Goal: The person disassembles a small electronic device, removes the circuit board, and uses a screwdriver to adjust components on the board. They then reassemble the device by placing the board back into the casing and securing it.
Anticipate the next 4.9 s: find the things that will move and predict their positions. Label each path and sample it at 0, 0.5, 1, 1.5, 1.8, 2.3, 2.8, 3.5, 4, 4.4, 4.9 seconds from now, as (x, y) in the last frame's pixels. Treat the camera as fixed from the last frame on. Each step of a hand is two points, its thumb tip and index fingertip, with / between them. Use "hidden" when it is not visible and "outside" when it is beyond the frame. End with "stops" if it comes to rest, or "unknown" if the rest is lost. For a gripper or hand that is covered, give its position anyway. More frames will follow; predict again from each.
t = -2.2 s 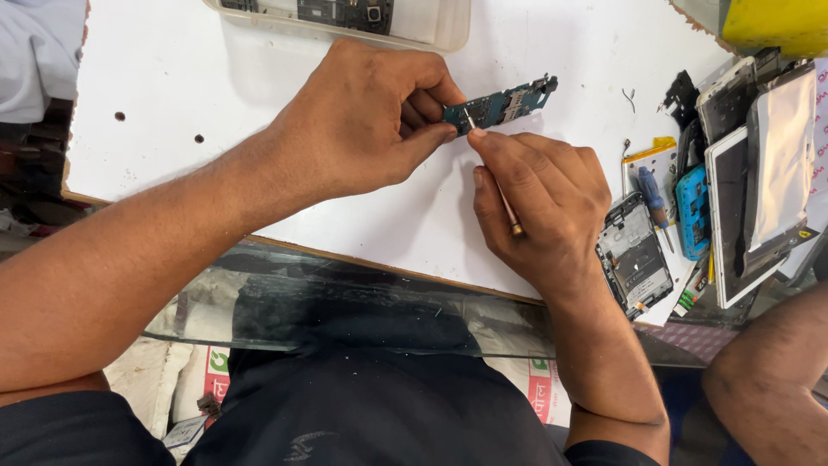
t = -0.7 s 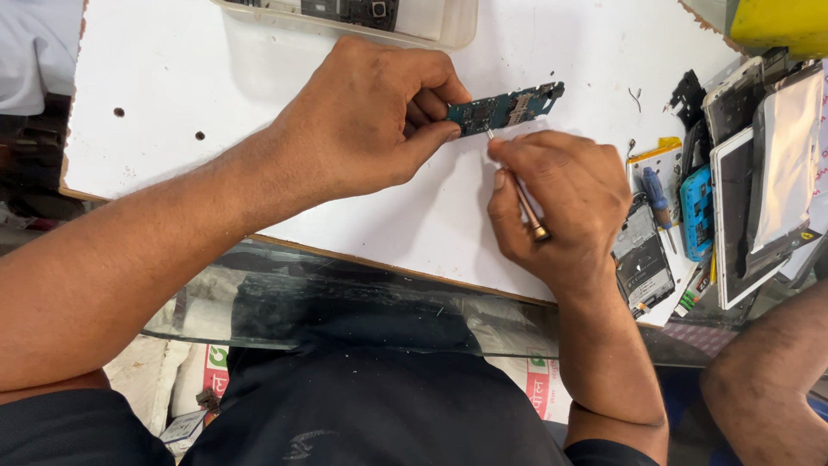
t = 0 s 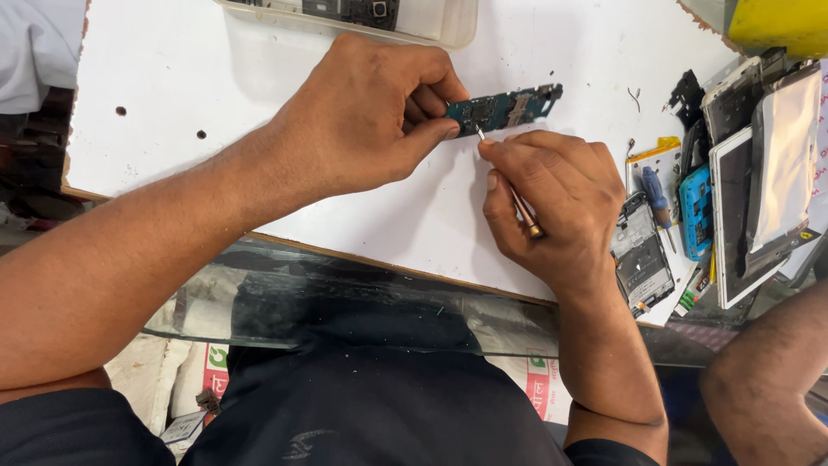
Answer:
teal phone circuit board: (503, 110) (501, 107) (486, 180) (475, 180) (472, 181) (472, 181) (472, 181) (472, 181) (477, 174) stops
copper-colored precision screwdriver: (508, 183) (557, 181) (632, 128) (585, 145) (573, 147) (553, 195) (609, 191) (608, 161) (586, 187) (577, 186) (572, 188)
left hand: (448, 125)/(448, 104) (449, 122)/(459, 93) (425, 173)/(441, 155) (444, 188)/(443, 143) (454, 174)/(452, 139) (470, 158)/(473, 134) (468, 147)/(462, 142) (471, 134)/(470, 134) (479, 157)/(481, 151) stops
right hand: (500, 170)/(486, 150) (541, 164)/(543, 148) (616, 117)/(624, 101) (565, 136)/(573, 118) (553, 140)/(561, 119) (529, 184)/(537, 164) (589, 193)/(623, 168) (560, 146)/(682, 164) (542, 180)/(657, 201) (536, 180)/(644, 200) (527, 182)/(630, 205)

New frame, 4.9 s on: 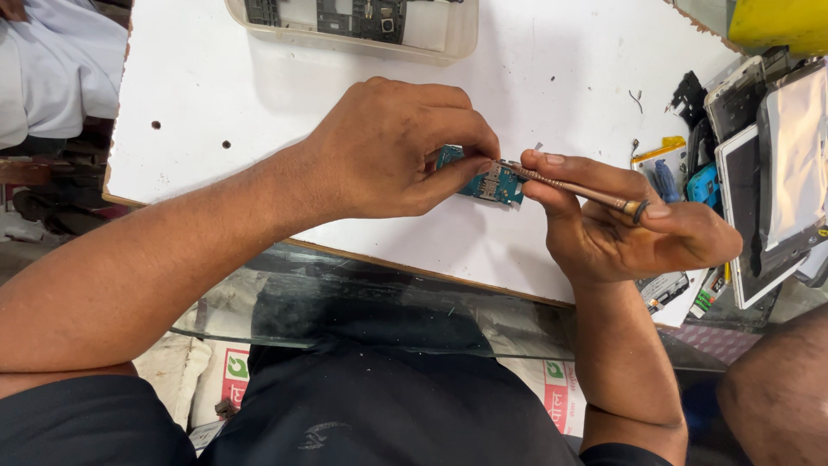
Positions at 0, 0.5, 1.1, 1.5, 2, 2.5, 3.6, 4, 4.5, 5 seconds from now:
teal phone circuit board: (479, 179) (480, 180) (480, 176) (472, 174) (460, 201) (464, 190) stops
copper-colored precision screwdriver: (573, 188) (570, 190) (574, 189) (632, 176) (644, 174) (567, 185) (581, 194) (587, 179) (570, 184) (577, 191)
left hand: (488, 167)/(483, 158) (482, 168)/(478, 159) (473, 177)/(479, 132) (449, 200)/(441, 148) (423, 228)/(420, 167) (426, 217)/(421, 163) (446, 201)/(444, 182) (441, 228)/(453, 192) (434, 228)/(450, 160) (424, 209)/(430, 171)
right hand: (531, 184)/(628, 201) (531, 188)/(627, 202) (533, 184)/(638, 202) (591, 154)/(720, 190) (604, 153)/(737, 169) (527, 183)/(623, 182) (549, 185)/(631, 177) (559, 175)/(654, 169) (541, 182)/(633, 176) (546, 186)/(648, 179)

